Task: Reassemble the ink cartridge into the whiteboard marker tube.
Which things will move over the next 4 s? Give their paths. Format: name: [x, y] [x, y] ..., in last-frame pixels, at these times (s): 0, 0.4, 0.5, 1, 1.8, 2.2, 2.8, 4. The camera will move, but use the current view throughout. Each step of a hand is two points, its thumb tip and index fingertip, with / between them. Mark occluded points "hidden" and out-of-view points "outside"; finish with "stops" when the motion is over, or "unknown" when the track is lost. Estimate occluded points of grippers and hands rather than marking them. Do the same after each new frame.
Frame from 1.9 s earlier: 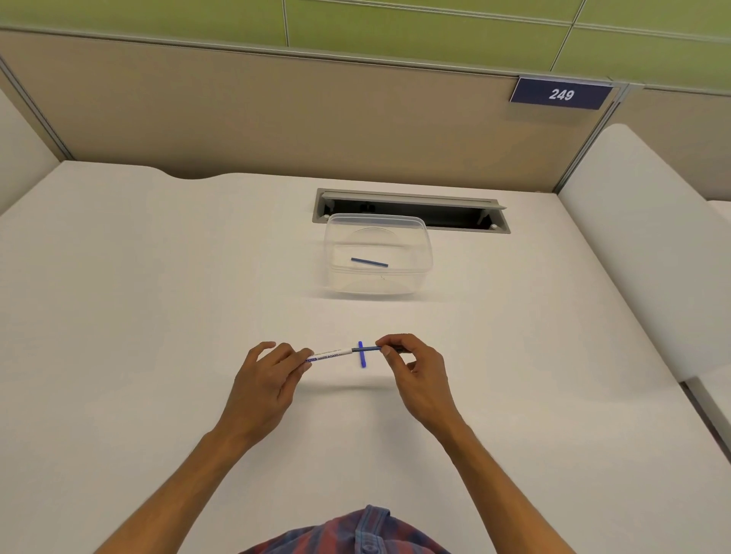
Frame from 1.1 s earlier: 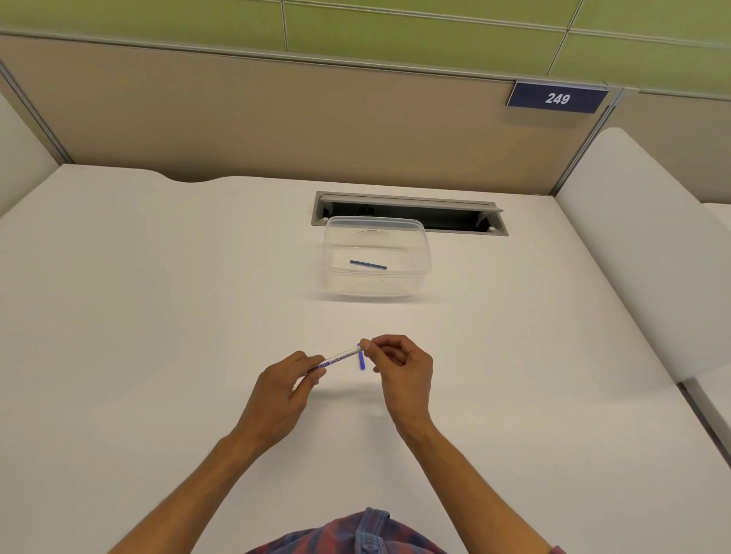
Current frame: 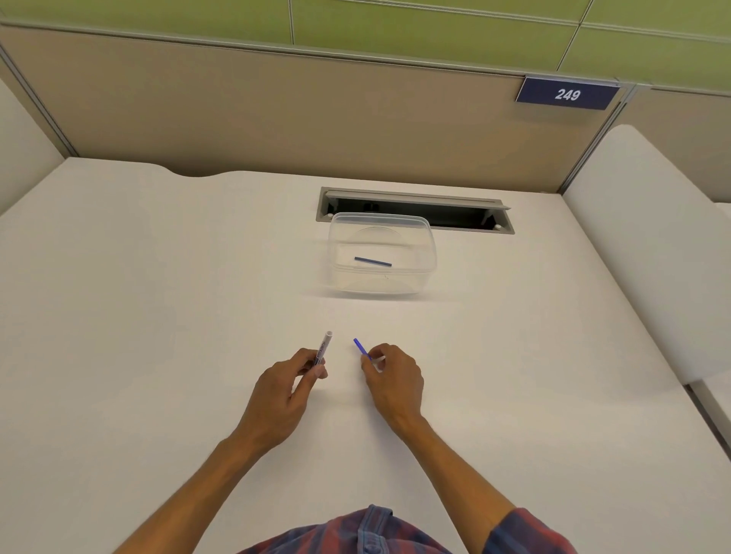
white whiteboard marker tube with blue cap: [320, 354] [313, 344] [316, 348] [323, 351] [347, 356] [359, 356] [365, 362] [376, 367]
blue marker end plug: [362, 348] [372, 330] [376, 321] [374, 327] [398, 336] [413, 339] [420, 345] [432, 363]
left hand: [317, 363]/[323, 370] [311, 353]/[323, 356] [312, 354]/[327, 354] [317, 356]/[332, 351] [340, 362]/[354, 357] [352, 363]/[365, 357] [361, 366]/[371, 359] [366, 367]/[371, 369]
right hand: [367, 357]/[369, 360] [384, 337]/[383, 335] [391, 329]/[388, 325] [393, 328]/[387, 322] [416, 336]/[411, 332] [432, 338]/[427, 334] [434, 347]/[426, 342] [428, 361]/[425, 369]

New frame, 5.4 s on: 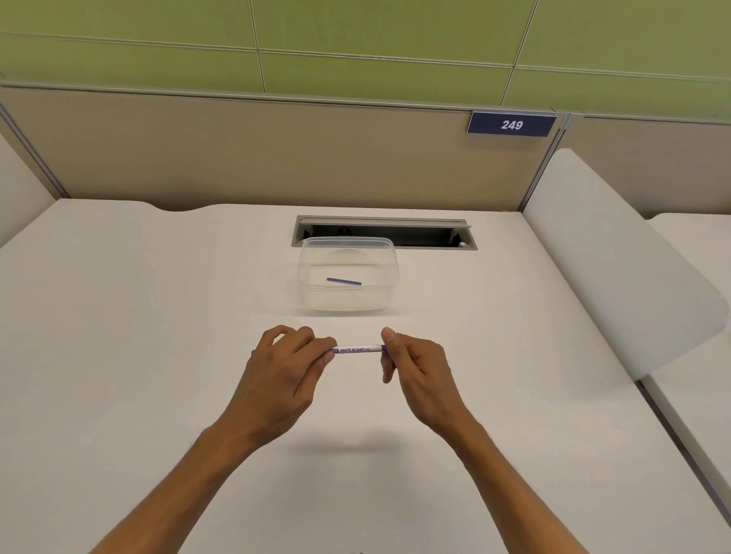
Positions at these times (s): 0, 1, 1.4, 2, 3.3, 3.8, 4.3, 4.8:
white whiteboard marker tube with blue cap: [336, 351] [344, 346] [340, 337] [345, 328] [338, 318] [341, 321] [333, 316] [336, 318]
blue marker end plug: [385, 348] [395, 346] [395, 334] [394, 330] hidden [388, 322] [381, 316] [383, 319]
left hand: [323, 352]/[331, 351] [331, 346]/[336, 343] [327, 336]/[334, 333] [334, 328]/[340, 326] [326, 318]/[333, 317] stops
right hand: [383, 331]/[385, 370] [395, 324]/[417, 367] [391, 335]/[389, 337] [393, 313]/[398, 355] [386, 315]/[384, 322] [388, 306]/[396, 346] [383, 316]/[380, 324] [383, 306]/[390, 345]

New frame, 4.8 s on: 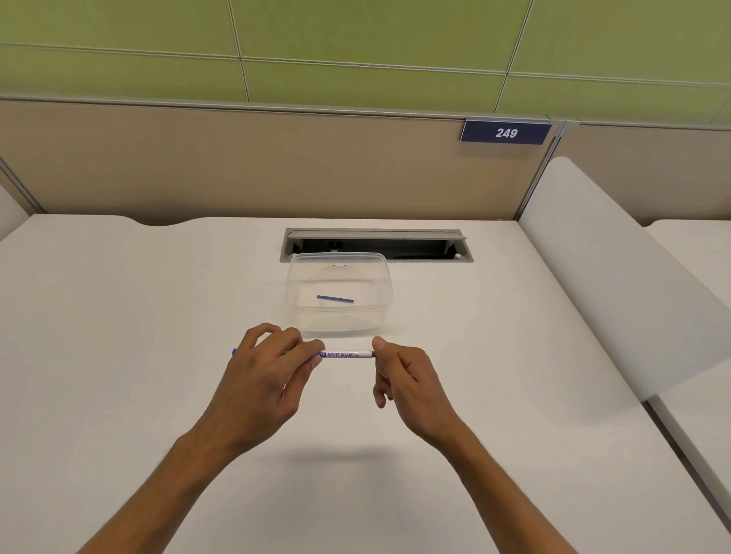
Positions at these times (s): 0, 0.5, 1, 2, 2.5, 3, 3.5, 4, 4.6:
right hand: [375, 339]/[383, 384] [372, 348]/[371, 360] [373, 340]/[383, 378] [374, 335]/[385, 374] [379, 344]/[376, 358] [378, 338]/[391, 374] [380, 339]/[384, 356] [380, 331]/[386, 369] [377, 338]/[387, 371]

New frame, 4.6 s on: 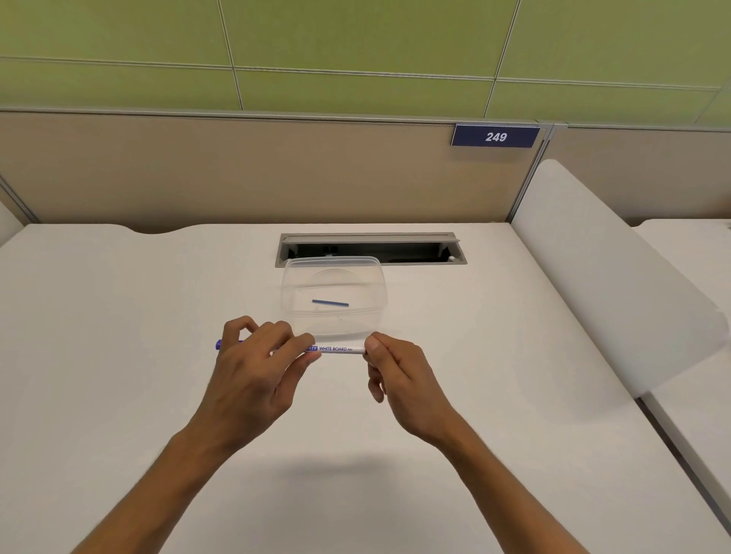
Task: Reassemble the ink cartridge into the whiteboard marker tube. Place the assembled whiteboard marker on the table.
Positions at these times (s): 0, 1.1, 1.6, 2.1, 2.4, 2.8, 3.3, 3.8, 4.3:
left hand: [309, 346]/[305, 345] [314, 345]/[308, 342] [311, 339]/[308, 336] [306, 343]/[302, 340] [305, 343]/[301, 340] [305, 343]/[298, 338] [306, 346]/[302, 341] [305, 348]/[298, 339] [313, 362]/[332, 350]
right hand: [369, 339]/[379, 372] [374, 335]/[380, 371] [374, 333]/[385, 367] [370, 341]/[367, 351] [369, 342]/[365, 352] [367, 337]/[384, 370] [368, 338]/[374, 356] [362, 328]/[371, 365] [348, 321]/[348, 322]

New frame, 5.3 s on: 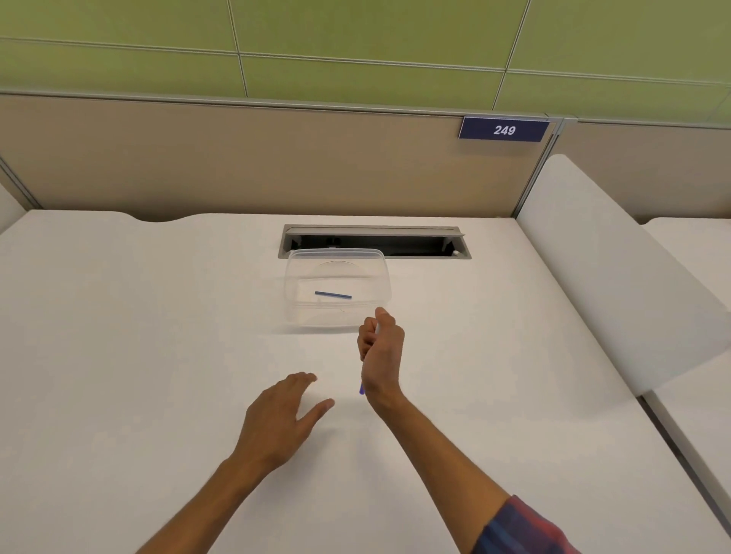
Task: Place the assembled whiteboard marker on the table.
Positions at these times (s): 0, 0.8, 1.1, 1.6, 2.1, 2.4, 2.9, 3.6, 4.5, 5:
white whiteboard marker tube with blue cap: [368, 356] hidden hidden hidden hidden hidden [357, 373] [367, 365] [354, 381] [342, 388]
left hand: [330, 400]/[315, 374] [293, 416]/[277, 380] stops
right hand: [378, 311]/[381, 343] [369, 346]/[374, 363] [365, 340]/[368, 363] [364, 340]/[368, 362] [362, 345]/[369, 362] [361, 345]/[369, 361] [358, 337]/[365, 367] [382, 327]/[375, 355] [356, 386]/[357, 386] [340, 400]/[354, 408]

